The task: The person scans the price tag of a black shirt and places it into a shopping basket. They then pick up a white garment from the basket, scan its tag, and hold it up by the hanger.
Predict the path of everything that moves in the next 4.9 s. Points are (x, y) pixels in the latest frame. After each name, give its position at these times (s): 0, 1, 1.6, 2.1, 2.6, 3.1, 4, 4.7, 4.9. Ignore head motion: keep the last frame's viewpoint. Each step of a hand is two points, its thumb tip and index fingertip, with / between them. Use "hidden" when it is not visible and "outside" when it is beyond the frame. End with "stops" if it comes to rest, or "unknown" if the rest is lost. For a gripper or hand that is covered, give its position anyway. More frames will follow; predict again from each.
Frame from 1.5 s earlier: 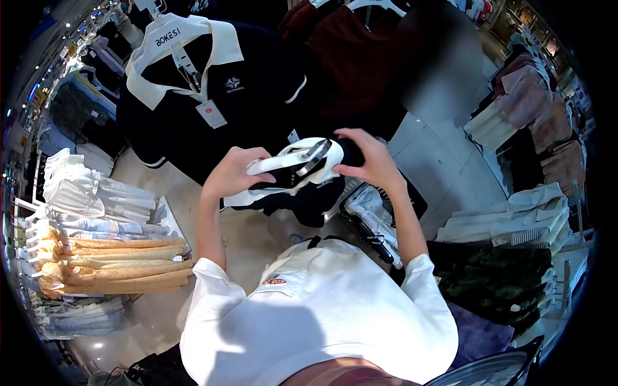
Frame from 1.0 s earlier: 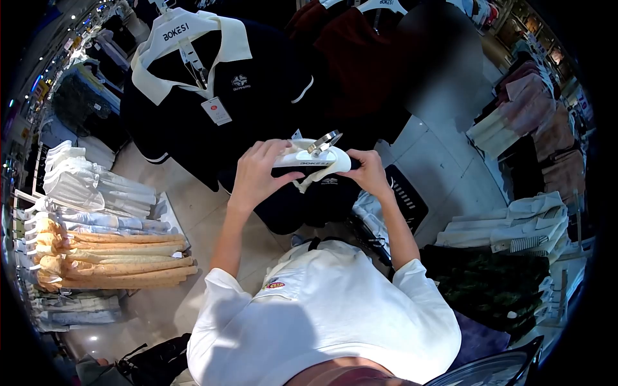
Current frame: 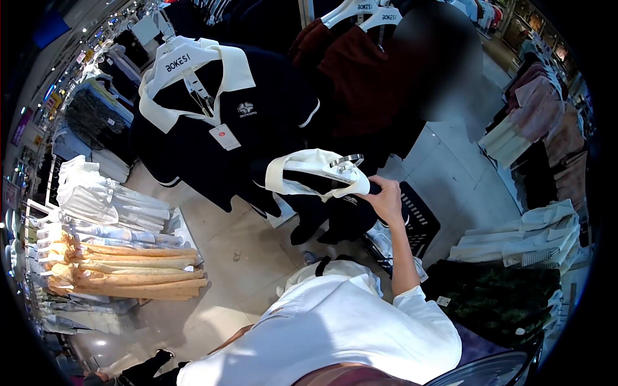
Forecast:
black polo shirt with white collar on hanger: (314, 198) (313, 206) (314, 209) (312, 212) (315, 213) (315, 218) (331, 220) (338, 219) (341, 221)
left hand: (277, 319)/(274, 315) (276, 316)/(273, 312) (275, 317)/(272, 313) (275, 319)/(272, 315) (274, 319)/(271, 315) (266, 280)/(272, 274) (291, 186)/(284, 189) (310, 189)/(302, 168) (313, 200)/(313, 177)
right hand: (356, 191)/(364, 180) (356, 199)/(363, 188) (356, 203)/(364, 190) (352, 207)/(360, 195) (352, 209)/(360, 197) (355, 209)/(362, 196) (361, 194)/(368, 181) (357, 198)/(363, 183) (361, 200)/(364, 185)

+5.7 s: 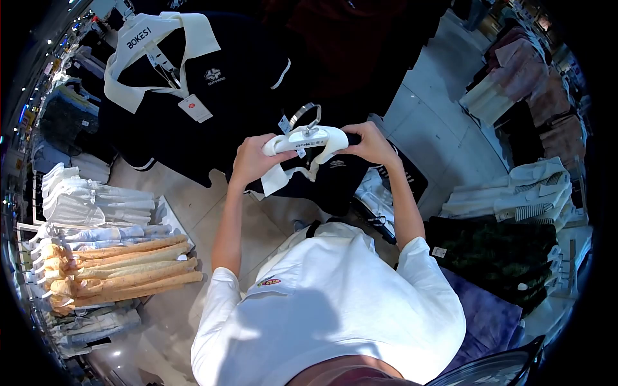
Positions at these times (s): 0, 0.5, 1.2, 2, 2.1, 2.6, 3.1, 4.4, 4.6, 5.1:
black polo shirt with white collar on hanger: (321, 181) (306, 172) (274, 153) (274, 163) (274, 160) (276, 147) (272, 140) (286, 174) (286, 174) (292, 157)
left hand: (295, 155)/(284, 144) (265, 146)/(258, 135) (198, 141)/(189, 134) (187, 149)/(178, 145) (181, 147)/(174, 143) (180, 133)/(174, 132) (180, 136)/(176, 133) (209, 160)/(197, 146) (208, 158)/(196, 145) (215, 154)/(210, 153)
right hand: (337, 152)/(336, 135) (350, 148)/(351, 117) (316, 189)/(317, 169) (309, 191)/(302, 185) (319, 193)/(312, 188) (327, 203)/(323, 199) (312, 199)/(306, 197) (333, 195)/(332, 190) (327, 213)/(314, 196) (343, 161)/(339, 156)

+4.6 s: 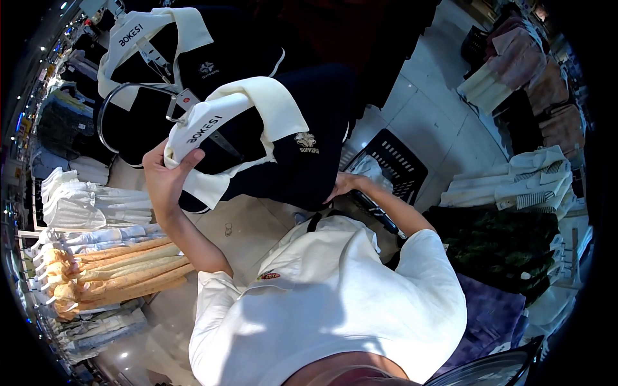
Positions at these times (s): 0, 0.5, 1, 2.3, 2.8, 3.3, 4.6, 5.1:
black polo shirt with white collar on hanger: (285, 164) (290, 146) (318, 131) (321, 153) (320, 162) (321, 169) (307, 146) (308, 146)
left hand: (204, 150)/(192, 138) (212, 147)/(207, 146) (298, 156)/(283, 147) (297, 145)/(301, 133) (302, 149)/(308, 137) (302, 157)/(304, 139) (273, 134)/(277, 122) (277, 135)/(279, 122)
right hand: (327, 204)/(314, 187) (342, 150)/(338, 144) (339, 113)/(339, 105) (315, 112)/(315, 120) (322, 116)/(316, 127) (323, 125)/(320, 135) (366, 228)/(368, 218) (364, 230)/(367, 221)

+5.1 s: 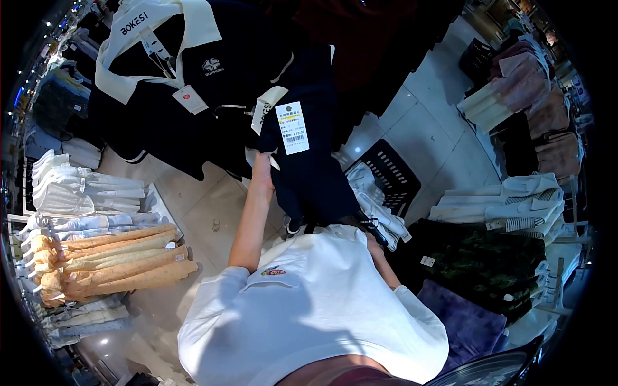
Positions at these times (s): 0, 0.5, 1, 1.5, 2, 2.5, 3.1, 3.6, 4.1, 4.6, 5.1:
black polo shirt with white collar on hanger: (307, 157) (309, 162) (310, 166) (307, 167) (295, 155) stops
black handheld barcode scanner: hidden (375, 248) (382, 204) (351, 185) (324, 183) (321, 181) (320, 185) (321, 186) stops
left hand: (276, 143)/(280, 130) (279, 146)/(282, 132) (281, 152)/(283, 139) (282, 150)/(287, 138) (280, 143)/(292, 137) (282, 144)/(291, 136) (281, 146)/(291, 138) (283, 147)/(293, 141) stops
right hand: (353, 242)/(357, 233) (368, 257)/(369, 250) (383, 222)/(389, 210) (340, 195)/(339, 189) (312, 199)/(314, 197) (309, 200)/(311, 197) (307, 203)/(311, 199) (308, 205)/(311, 201) (309, 207)/(310, 202) (311, 211)/(313, 205) (314, 214)/(318, 215)

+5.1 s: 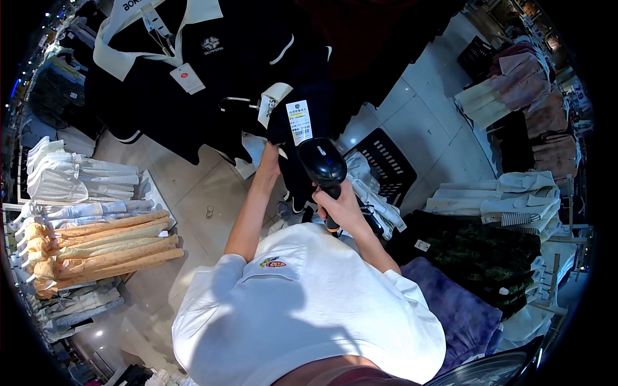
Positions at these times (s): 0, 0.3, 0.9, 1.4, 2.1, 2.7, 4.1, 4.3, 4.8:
black polo shirt with white collar on hanger: (293, 140) (292, 141) (293, 143) (299, 153) (288, 158) (287, 162) (290, 150) (283, 148) (279, 150)
black handheld barcode scanner: (324, 170) (324, 171) (325, 173) (342, 202) hidden hidden hidden hidden hidden
left hand: (282, 128)/(292, 125) (283, 131)/(292, 125) (282, 131)/(292, 125) (273, 134)/(282, 128) (257, 142)/(269, 136) (255, 144)/(266, 137) (271, 146)/(272, 131) (265, 151)/(264, 134) (271, 169)/(262, 144)
right hand: (315, 194)/(319, 195) (315, 195)/(318, 196) (315, 198)/(314, 190) (338, 218)/(346, 192) (357, 262)/(357, 258) (338, 241)/(340, 225) (299, 169)/(308, 150) (294, 163)/(297, 150) (296, 162)/(292, 156)

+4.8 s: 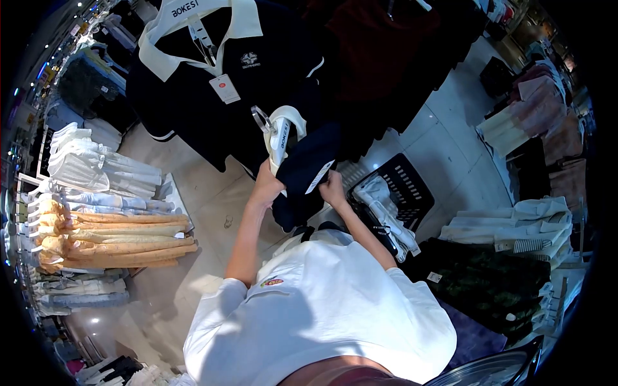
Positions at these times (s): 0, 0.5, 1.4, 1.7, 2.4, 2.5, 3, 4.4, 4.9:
black polo shirt with white collar on hanger: (304, 164) (307, 161) (286, 162) (280, 170) (266, 158) (267, 155) (266, 152) (241, 102) (234, 106)
left hand: (296, 180)/(290, 156) (254, 172)/(246, 155) (238, 149)/(237, 132) (249, 153)/(245, 136) (189, 43)/(201, 62) (186, 40)/(208, 62) (173, 44)/(194, 55) (156, 89)/(153, 86) (130, 119)/(120, 114)
right hand: (319, 177)/(316, 171) (336, 174)/(332, 170) (346, 126)/(349, 109) (299, 123)/(296, 108) (284, 99)/(273, 88) (288, 99)/(276, 89) (283, 97)/(271, 85) (239, 28)/(241, 15) (285, 31)/(284, 7)

